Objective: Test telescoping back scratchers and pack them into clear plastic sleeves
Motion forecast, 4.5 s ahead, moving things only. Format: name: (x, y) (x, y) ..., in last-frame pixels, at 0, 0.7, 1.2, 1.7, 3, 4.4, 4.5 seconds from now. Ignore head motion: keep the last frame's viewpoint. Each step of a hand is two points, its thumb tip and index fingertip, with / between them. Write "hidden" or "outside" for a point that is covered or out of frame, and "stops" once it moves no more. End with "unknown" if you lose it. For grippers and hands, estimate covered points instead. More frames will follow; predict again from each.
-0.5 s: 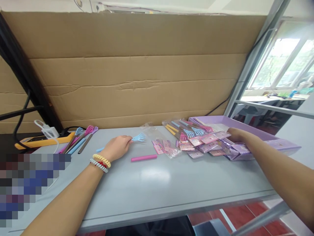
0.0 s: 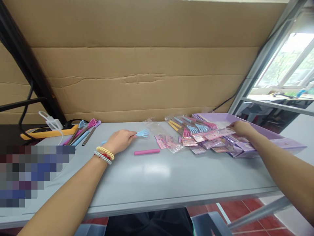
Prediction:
light blue telescoping back scratcher: (127, 138) (125, 140) (125, 139) (125, 140) (141, 142) (164, 111) (162, 112)
crinkled clear plastic wrapper: (227, 126) (254, 94) (247, 110) (238, 133) hidden hidden hidden
left hand: (135, 136)/(136, 139) (135, 138)/(135, 140) (136, 138)/(135, 140) (136, 139)/(135, 142) (146, 143)/(148, 143) (101, 119)/(104, 116) (102, 119)/(105, 117)
right hand: (227, 127)/(229, 130) (269, 72)/(257, 79) (246, 111)/(252, 113) (213, 104)/(215, 103) (154, 143)/(160, 147) unknown

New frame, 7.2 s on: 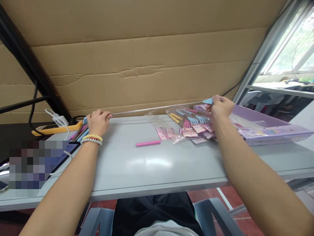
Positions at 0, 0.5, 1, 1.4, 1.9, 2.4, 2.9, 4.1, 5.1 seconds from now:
light blue telescoping back scratcher: (151, 109) (154, 110) (152, 110) (159, 114) (155, 113) (141, 117) (138, 125) (155, 110) (157, 113)
left hand: (110, 115)/(111, 115) (110, 116)/(110, 116) (108, 115)/(107, 115) (116, 121)/(115, 122) (108, 119)/(108, 121) (135, 120)/(132, 121) (144, 126)/(142, 126) (106, 115)/(109, 115) (115, 121)/(115, 121)
right hand: (215, 97)/(212, 99) (225, 99)/(219, 101) (214, 102)/(216, 100) (216, 102)/(223, 100) (224, 100)/(223, 100) (168, 109)/(169, 108) (154, 125)/(157, 130) (222, 98)/(218, 104) (228, 95)/(219, 99)

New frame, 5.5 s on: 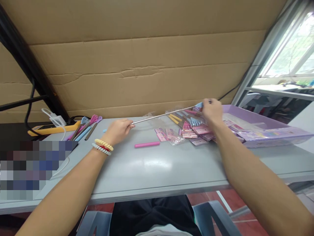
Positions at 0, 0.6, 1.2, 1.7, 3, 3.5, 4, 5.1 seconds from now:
light blue telescoping back scratcher: (155, 117) (141, 126) (134, 134) (136, 130) (155, 119) (151, 123) (145, 165) (152, 125)
pink handle grip tube: (147, 144) (147, 144) (147, 144) (147, 144) (147, 144) (147, 144) (145, 161) (177, 128)
clear plastic sleeve: (161, 127) (161, 127) (160, 126) (161, 114) (151, 125) (142, 131) (132, 126) (143, 127)
left hand: (132, 124)/(131, 127) (143, 128)/(143, 128) (137, 134)/(138, 136) (137, 130)/(138, 132) (144, 119)/(142, 129) (138, 118)/(138, 123) (128, 117)/(129, 121) (143, 117)/(140, 116)

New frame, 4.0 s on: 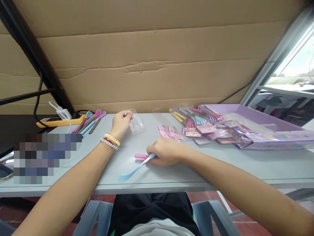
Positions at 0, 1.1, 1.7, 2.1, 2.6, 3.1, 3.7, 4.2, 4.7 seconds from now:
light blue telescoping back scratcher: (146, 161) (155, 121) (157, 119) (157, 118) (163, 117) (164, 116) (160, 121) stops
pink handle grip tube: (146, 157) (180, 126) (180, 126) (180, 126) (180, 126) hidden hidden hidden hidden
clear plastic sleeve: (134, 123) (146, 124) (144, 124) (145, 125) (145, 123) (145, 115) (129, 105) (131, 110) (132, 110)
left hand: (131, 112)/(131, 117) (146, 113)/(143, 112) (144, 112)/(141, 112) (146, 113)/(142, 113) (145, 113)/(141, 112) (154, 126)/(150, 121) (143, 116)/(139, 111) (148, 121)/(144, 114) (148, 121)/(146, 115)
right hand: (148, 160)/(154, 157) (152, 126)/(156, 133) (156, 137)/(155, 131) (152, 127)/(160, 130) (155, 134)/(164, 128) (156, 125)/(165, 126) (157, 125)/(164, 129) (157, 126)/(164, 132) (159, 124)/(162, 130)

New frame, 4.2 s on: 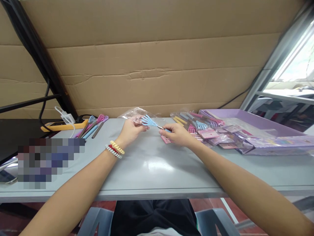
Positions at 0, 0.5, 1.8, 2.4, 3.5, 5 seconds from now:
light blue telescoping back scratcher: (160, 127) (161, 126) (157, 127) (155, 126) (143, 124) (144, 126)
clear plastic sleeve: (134, 115) (135, 115) (134, 114) (136, 116) (115, 107) (139, 121)
left hand: (151, 126)/(147, 119) (151, 126)/(149, 120) (151, 126)/(149, 117) (152, 130)/(153, 123) (138, 114)/(138, 117) (155, 133)/(152, 136)
right hand: (159, 131)/(166, 136) (161, 128)/(165, 134) (160, 134)/(160, 132) (159, 133)/(164, 125) (161, 142)/(157, 131) (157, 152)/(163, 144)

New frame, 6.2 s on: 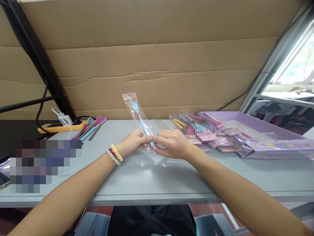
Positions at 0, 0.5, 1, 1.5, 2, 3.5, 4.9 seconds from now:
light blue telescoping back scratcher: (143, 125) (138, 121) (144, 123) (147, 125) (147, 122) (151, 121) (143, 132)
clear plastic sleeve: (140, 122) (135, 118) (141, 118) (146, 121) (144, 118) (151, 119) (145, 132)
left hand: (155, 137)/(155, 139) (152, 131)/(151, 136) (157, 141)/(155, 141) (156, 136)/(158, 141) (157, 136)/(161, 137) (158, 140)/(156, 137) (133, 147)/(130, 146)
right hand: (156, 145)/(159, 144) (154, 151)/(158, 144) (156, 144)/(157, 145) (154, 147)/(154, 146) (154, 145)/(156, 146) (151, 138)/(163, 149) (162, 146)/(165, 140)

